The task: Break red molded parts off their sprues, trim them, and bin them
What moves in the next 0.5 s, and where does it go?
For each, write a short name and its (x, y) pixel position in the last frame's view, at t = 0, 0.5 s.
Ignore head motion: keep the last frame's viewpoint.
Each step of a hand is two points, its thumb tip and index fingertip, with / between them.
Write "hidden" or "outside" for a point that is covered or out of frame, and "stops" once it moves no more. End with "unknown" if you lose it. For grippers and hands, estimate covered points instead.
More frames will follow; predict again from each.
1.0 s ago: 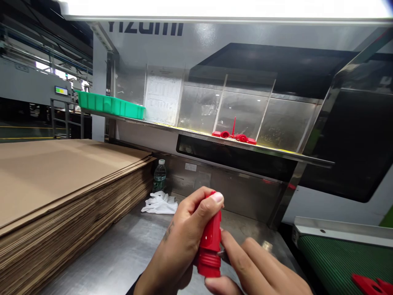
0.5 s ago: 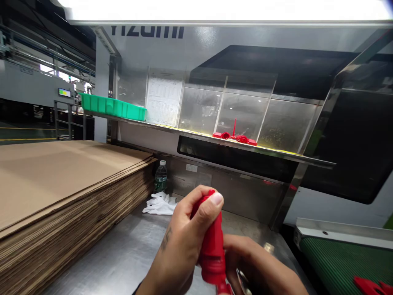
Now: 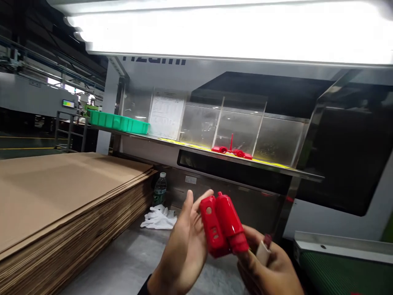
trimming knife with pale handle: (263, 252) outside
left hand: (194, 193)/(208, 191) (212, 205)/(227, 208)
right hand: (240, 253)/(228, 232) (246, 262)/(247, 256)

